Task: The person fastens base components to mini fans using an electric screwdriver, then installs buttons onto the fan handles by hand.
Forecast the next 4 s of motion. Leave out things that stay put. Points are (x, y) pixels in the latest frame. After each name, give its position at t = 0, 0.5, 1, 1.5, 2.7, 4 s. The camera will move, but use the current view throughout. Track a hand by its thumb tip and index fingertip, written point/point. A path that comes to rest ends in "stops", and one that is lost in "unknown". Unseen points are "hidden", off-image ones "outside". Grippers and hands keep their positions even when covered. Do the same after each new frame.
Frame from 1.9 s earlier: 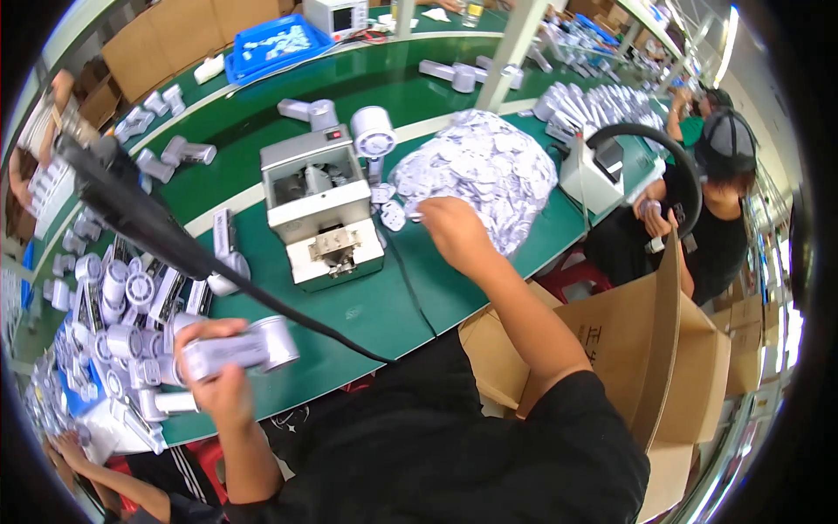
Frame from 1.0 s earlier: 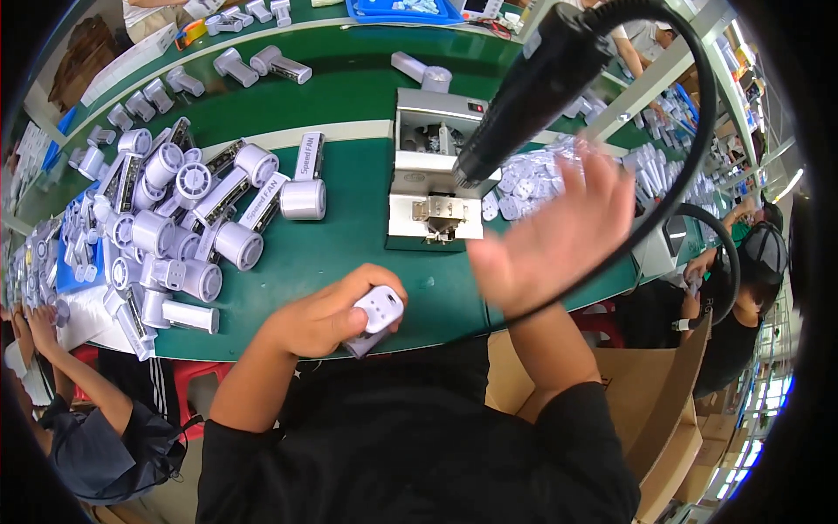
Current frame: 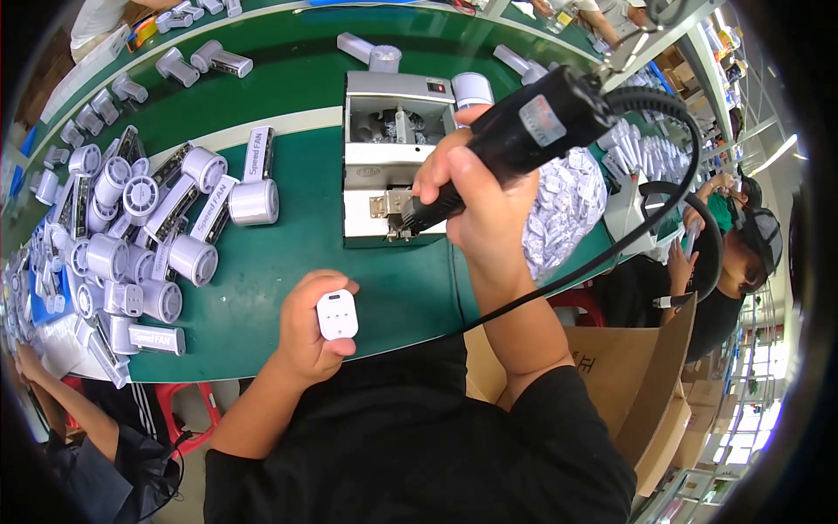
black electric screwdriver: (511, 144) (614, 227) (508, 148) (591, 275) (551, 195) (691, 143)
lavender mini fan: (337, 318) (356, 311) (342, 318) (364, 310) (359, 311) (242, 25)
small lavender base cap: (338, 314) (362, 309) (343, 314) (371, 309) (365, 309) hidden
left hand: (357, 358)/(341, 281) (385, 347)/(360, 281) (366, 356)/(345, 280) (398, 347)/(373, 276) (389, 355)/(366, 276) (249, 67)/(269, 45)
right hand: (447, 156)/(458, 115) (572, 231)/(545, 124) (439, 155)/(452, 122) (641, 324)/(601, 117) (527, 214)/(511, 139) (622, 273)/(642, 172)

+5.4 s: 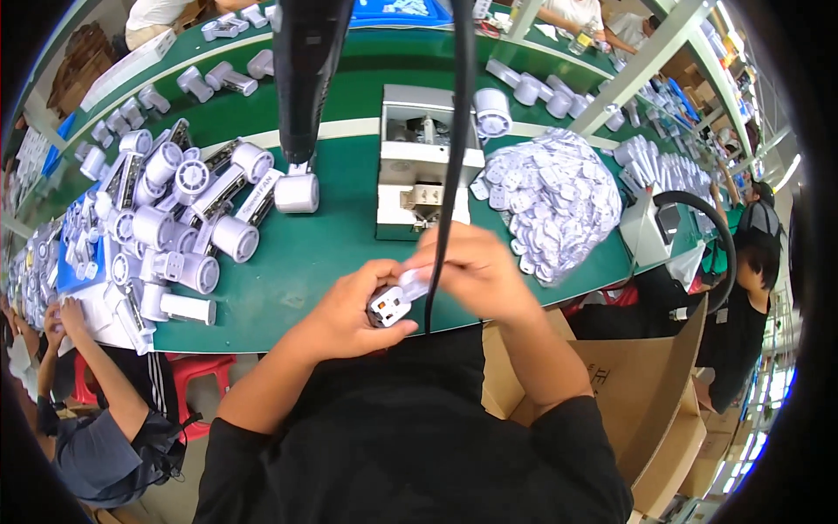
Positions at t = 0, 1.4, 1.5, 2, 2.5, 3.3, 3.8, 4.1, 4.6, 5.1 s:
black electric screwdriver: (306, 72) (517, 160) (550, 168) (524, 159) (532, 142) (538, 158) (650, 194) (645, 211) (583, 182) (491, 165)
lavender mini fan: (386, 308) (370, 267) (377, 268) (380, 268) (377, 266) (381, 267) (359, 212) (294, 52) (282, 59) (282, 59)
small lavender base cap: (415, 282) (375, 269) (384, 271) (391, 273) (380, 274) (393, 274) (356, 230) hidden hidden hidden
left hand: (408, 327)/(398, 273) (390, 295)/(374, 243) (398, 297)/(382, 247) (410, 307)/(391, 245) (396, 318)/(382, 245) (409, 314)/(386, 250) (372, 264)/(365, 192) (307, 86)/(323, 67) (426, 25)/(447, 20) (441, 162)/(465, 92)
right hand: (424, 276)/(418, 268) (476, 176)/(477, 144) (549, 192)/(514, 133) (527, 207)/(476, 128) (481, 159)/(483, 124) (525, 182)/(476, 108) (678, 237)/(624, 108) (604, 229)/(603, 154) (524, 76)/(525, 63) (540, 88)/(545, 70)

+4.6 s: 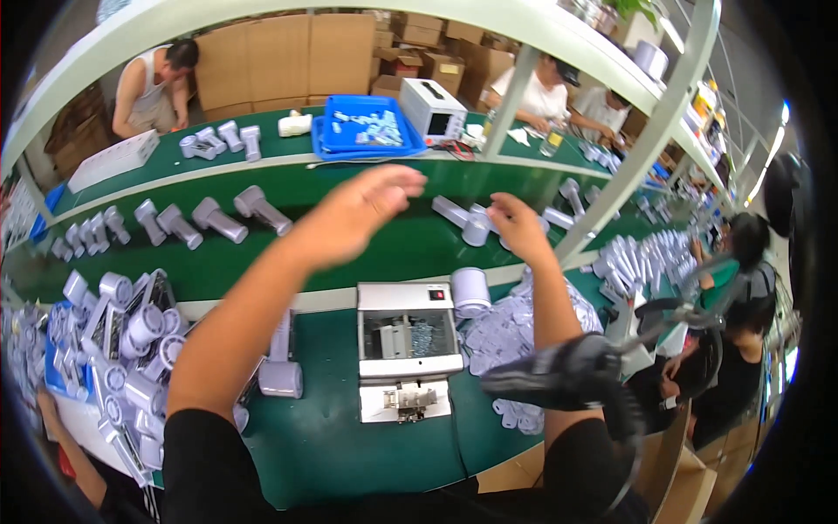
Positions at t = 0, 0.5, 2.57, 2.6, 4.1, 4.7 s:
black electric screwdriver: (557, 373) (464, 393) (461, 323) (455, 314) (540, 431) (527, 459)
lavender mini fan: (504, 225) (516, 232) (365, 483) (365, 483) (382, 467) (380, 467)
small lavender base cap: hidden hidden (369, 476) (366, 476) (389, 467) (387, 467)
left hand: (388, 219)/(411, 194) (411, 477)/(433, 366) (378, 497)/(382, 461) (378, 496)/(379, 460) (406, 495)/(382, 445) (405, 497)/(379, 445)
right hand: (494, 222)/(494, 205) (511, 229)/(515, 207) (415, 434)/(487, 365) (395, 424)/(443, 367) (478, 461)/(495, 373) (513, 472)/(515, 380)

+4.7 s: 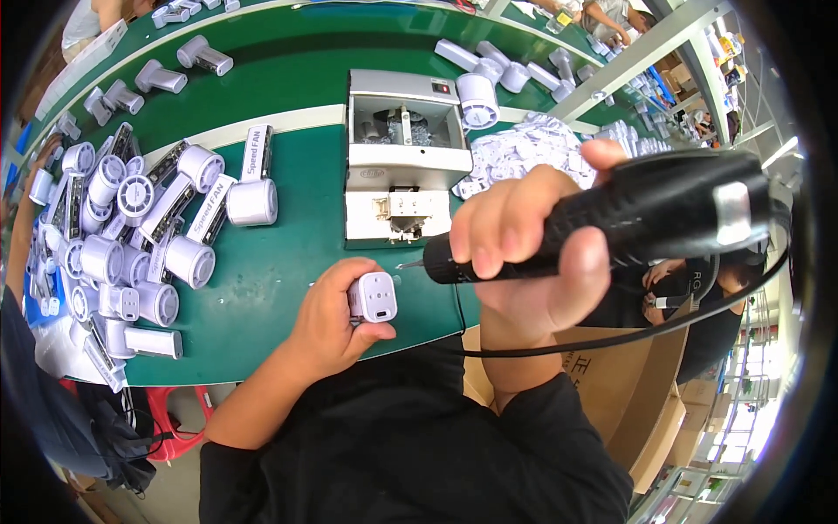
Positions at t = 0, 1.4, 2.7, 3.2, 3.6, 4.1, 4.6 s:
black electric screwdriver: (609, 219) (708, 202) (466, 124) (466, 124) (466, 124) (466, 124) (399, 37)
lavender mini fan: (368, 299) (288, 179) hidden hidden hidden hidden hidden
lavender mini fan: (504, 68) (504, 68) (504, 68) (390, 327) (266, 295) (338, 283) (326, 291)
small lavender base cap: (377, 296) (303, 176) hidden hidden hidden hidden hidden
small lavender base cap: hidden hidden hidden hidden hidden (357, 288) (324, 291)
left hand: (398, 339)/(368, 267) (297, 216)/(307, 132) (291, 263)/(279, 200) (374, 372)/(363, 303) (291, 312)/(259, 258) (360, 313)/(352, 241) (346, 329)/(327, 256)
right hand: (593, 240)/(573, 120) (703, 279)/(694, 168) (577, 117)/(570, 94) (439, 339)/(410, 298) (475, 197)/(473, 189) (406, 302)/(388, 289) (367, 94)/(395, 11)

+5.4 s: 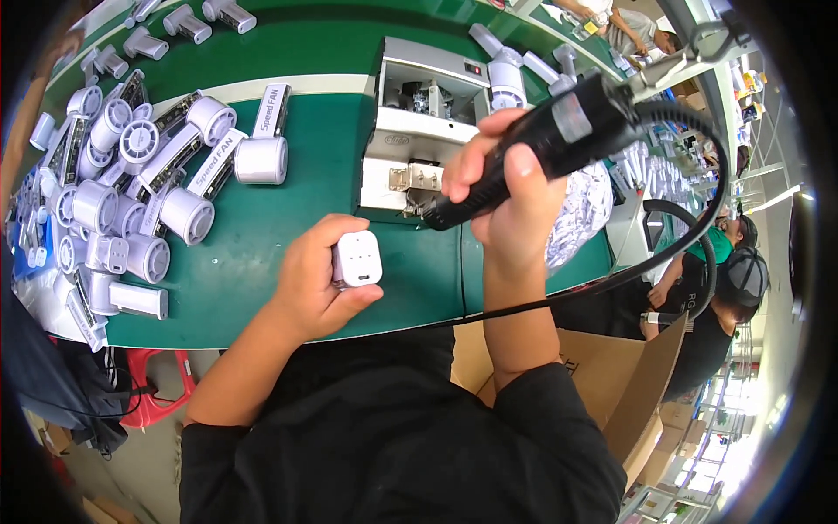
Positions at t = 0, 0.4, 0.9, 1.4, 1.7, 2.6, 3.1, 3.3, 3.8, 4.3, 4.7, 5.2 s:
black electric screwdriver: (537, 151) (611, 187) (622, 192) (554, 136) (633, 204) (721, 230) (516, 183) stops
lavender mini fan: (351, 262) (359, 261) (373, 259) (355, 262) (358, 266) (336, 255) hidden hidden hidden hidden hidden hidden
lavender mini fan: (495, 47) (495, 47) (495, 47) (495, 47) (495, 47) (495, 47) (495, 47) (495, 47) (581, 59) (414, 373) (299, 349) (298, 267)
small lavender base cap: (360, 258) (372, 255) (378, 258) (354, 261) (365, 259) (324, 256) hidden hidden hidden hidden hidden hidden
small lavender base cap: hidden hidden hidden hidden hidden hidden hidden hidden hidden (531, 215) (521, 211) (510, 233)
left hand: (382, 295)/(357, 223) (395, 288)/(369, 221) (397, 296)/(378, 225) (377, 301)/(351, 224) (388, 298)/(364, 223) (350, 278)/(342, 207) (270, 29)/(278, 26) (276, 21)/(308, 7) (215, 68)/(220, 50) (368, 420)/(355, 316) (194, 363)/(229, 278) (312, 297)/(321, 217)
right hand: (543, 152)/(501, 119) (732, 231)/(614, 59) (733, 252)/(630, 71) (503, 129)/(490, 107) (705, 234)/(618, 99) (730, 297)/(686, 128) (608, 198)/(591, 93) (521, 41)/(534, 30) (579, 72)/(583, 65) (464, 381)/(435, 334) (501, 233)/(500, 221) (512, 239)/(505, 226)

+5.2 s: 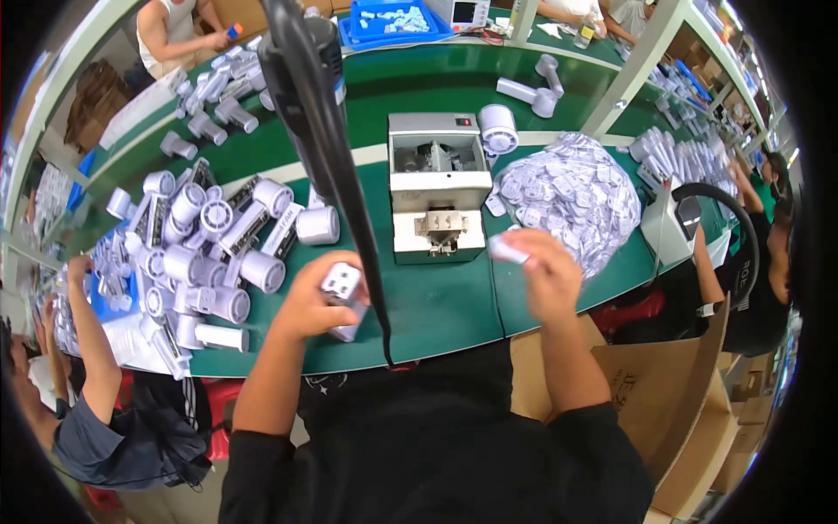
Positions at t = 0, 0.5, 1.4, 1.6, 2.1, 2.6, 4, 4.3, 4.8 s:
black electric screwdriver: (304, 98) (304, 98) (516, 204) (482, 244) (436, 243) (482, 235) (469, 234) (434, 229) (566, 265)
lavender mini fan: (344, 301) (378, 311) (404, 312) (410, 310) (420, 311) (422, 315) (411, 314) (413, 314) (359, 232)
small lavender base cap: (508, 250) (370, 310) (401, 304) (406, 302) (418, 305) (419, 305) (408, 307) (418, 309) (363, 228)
left hand: (356, 322)/(360, 264) (393, 344)/(409, 297) (438, 340)/(411, 281) (443, 338)/(415, 279) (451, 339)/(424, 278) (446, 342)/(424, 285) (442, 340)/(419, 282) (449, 340)/(429, 283) (379, 257)/(357, 204)
right hand: (517, 256)/(507, 246) (419, 301)/(397, 303) (556, 199)/(500, 135) (626, 275)/(509, 128) (583, 265)/(482, 138) (591, 257)/(491, 118) (573, 272)/(477, 120) (541, 261)/(490, 145) (690, 310)/(646, 129)

